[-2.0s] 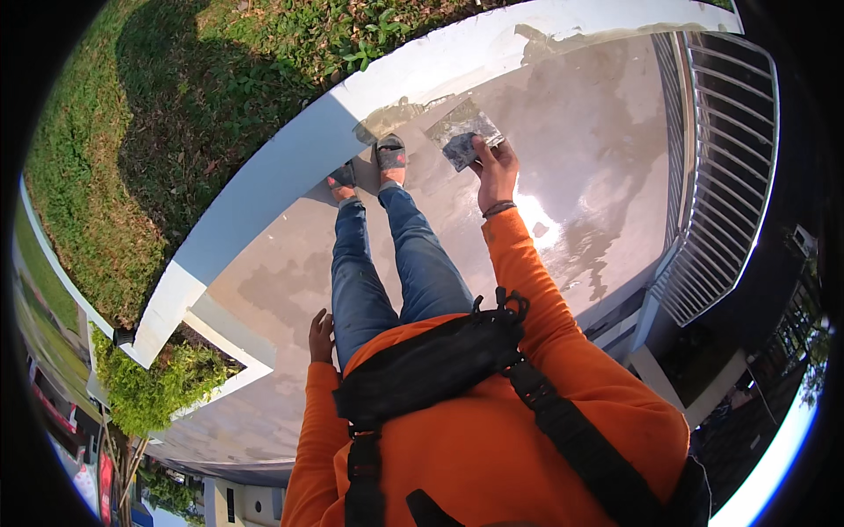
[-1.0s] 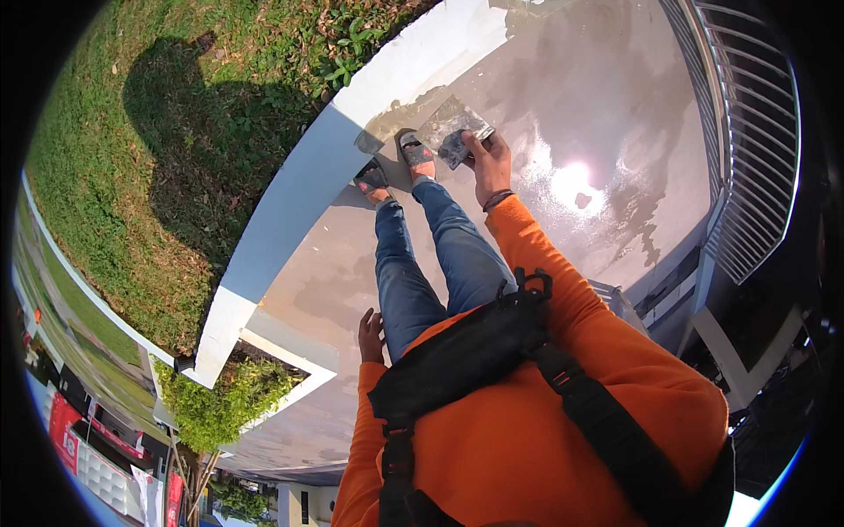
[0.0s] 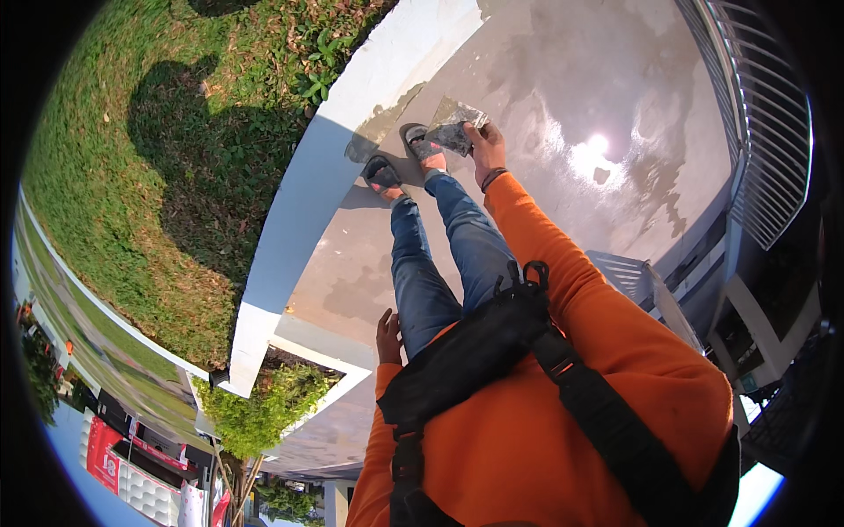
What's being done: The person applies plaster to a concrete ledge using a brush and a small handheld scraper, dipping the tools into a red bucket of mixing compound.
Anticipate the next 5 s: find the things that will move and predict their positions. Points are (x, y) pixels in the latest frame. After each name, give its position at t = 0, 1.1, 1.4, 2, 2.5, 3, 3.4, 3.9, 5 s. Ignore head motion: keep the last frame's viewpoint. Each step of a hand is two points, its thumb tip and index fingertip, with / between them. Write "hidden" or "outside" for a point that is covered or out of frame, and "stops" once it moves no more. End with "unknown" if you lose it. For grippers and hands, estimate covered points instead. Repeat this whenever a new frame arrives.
flat metal scraper: (455, 125) (440, 110) (417, 118) (462, 105) (466, 74) (488, 81) (458, 111) (469, 123) (509, 98)
left hand: (393, 316)/(390, 309) (394, 314)/(392, 307) (393, 315)/(391, 309) (398, 316)/(393, 307) (396, 310)/(394, 303) (402, 307)/(399, 302) (410, 306)/(406, 302) (415, 300)/(410, 297) (396, 302)/(396, 297)
right hand: (465, 125)/(466, 122) (456, 115)/(454, 107) (426, 115)/(430, 112) (476, 108)/(475, 105) (483, 76)/(486, 73) (503, 81)/(508, 80) (477, 113)/(476, 107) (486, 119)/(485, 114) (528, 100)/(517, 101)

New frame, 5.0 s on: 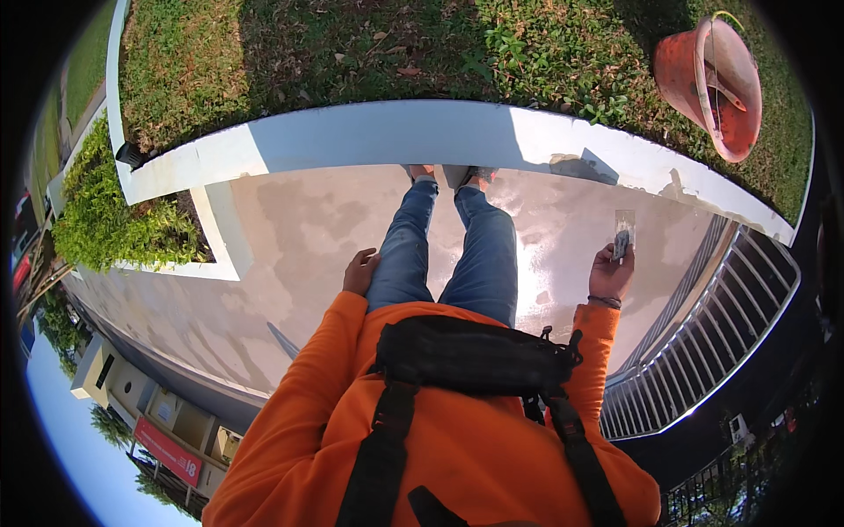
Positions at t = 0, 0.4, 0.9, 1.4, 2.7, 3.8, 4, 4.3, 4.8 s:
flat metal scraper: (624, 233) (729, 184) (718, 88) (740, 111) outside (320, 7) outside outside (466, 138)
red plastic bucket: (709, 90) (709, 90) (707, 82) (710, 79) (323, 42) (300, 12) stops
left hand: (377, 256)/(373, 251) (392, 261)/(389, 257) (508, 185)/(502, 176) (691, 63)/(669, 50) (242, 56)/(250, 55) (307, 135)/(282, 103) (328, 158)/(301, 100) unknown
right hand: (631, 245)/(625, 239) (736, 206)/(739, 200) (728, 93)/(727, 81) (754, 124)/(756, 112) outside outside outside outside (472, 162)/(483, 151)

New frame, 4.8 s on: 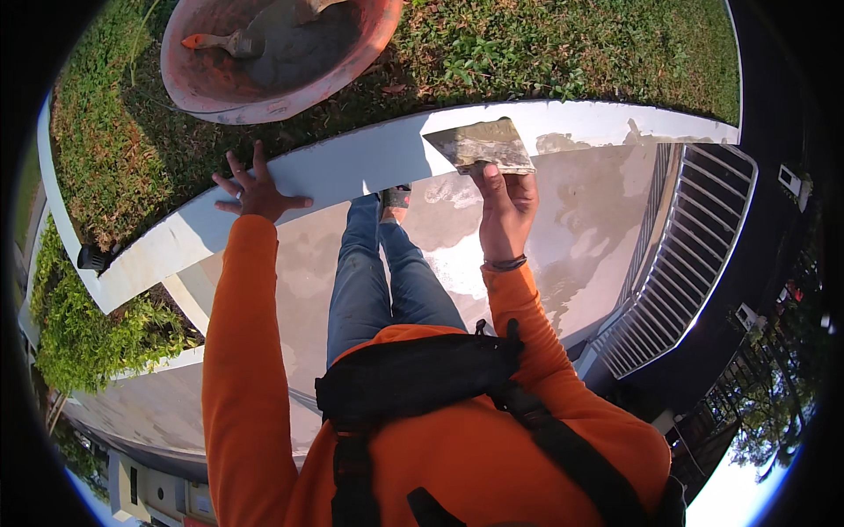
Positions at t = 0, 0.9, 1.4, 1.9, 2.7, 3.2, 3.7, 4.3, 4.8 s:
flat metal scraper: (480, 146) (452, 190) (467, 192) (464, 191) (482, 177) (488, 176) (486, 171) (470, 178) (502, 189)
left hand: (304, 205)/(257, 143) (290, 205)/(245, 144) (287, 205)/(243, 143) unknown
right hand: (493, 168)/(497, 155) (457, 206)/(456, 203) (473, 205)/(473, 203) (472, 206)/(472, 204) (485, 190)/(483, 192) (496, 192)/(495, 193) (487, 181)/(487, 175) (475, 182)/(476, 183) (517, 190)/(519, 187)

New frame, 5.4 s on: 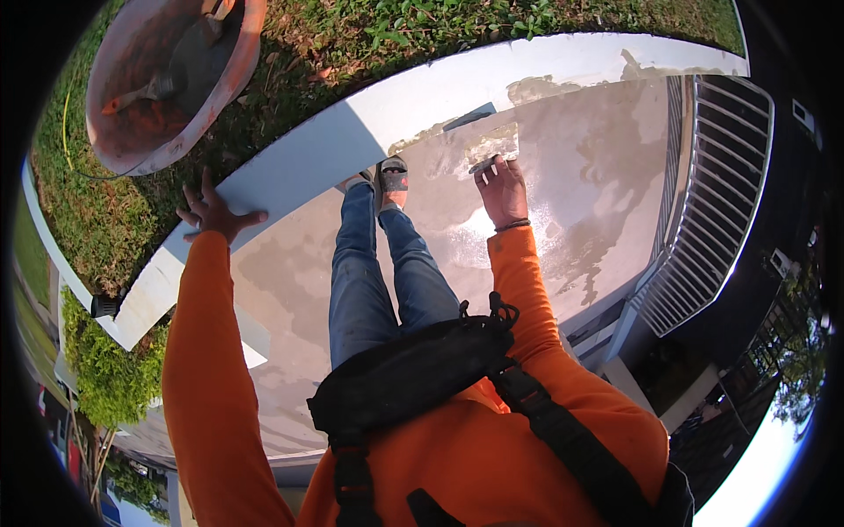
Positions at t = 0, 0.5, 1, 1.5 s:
flat metal scraper: (489, 149) (460, 127) (465, 156) (437, 146)
right hand: (500, 158)/(502, 151) (461, 134)/(460, 122) (466, 159)/(471, 158) (443, 155)/(446, 148)

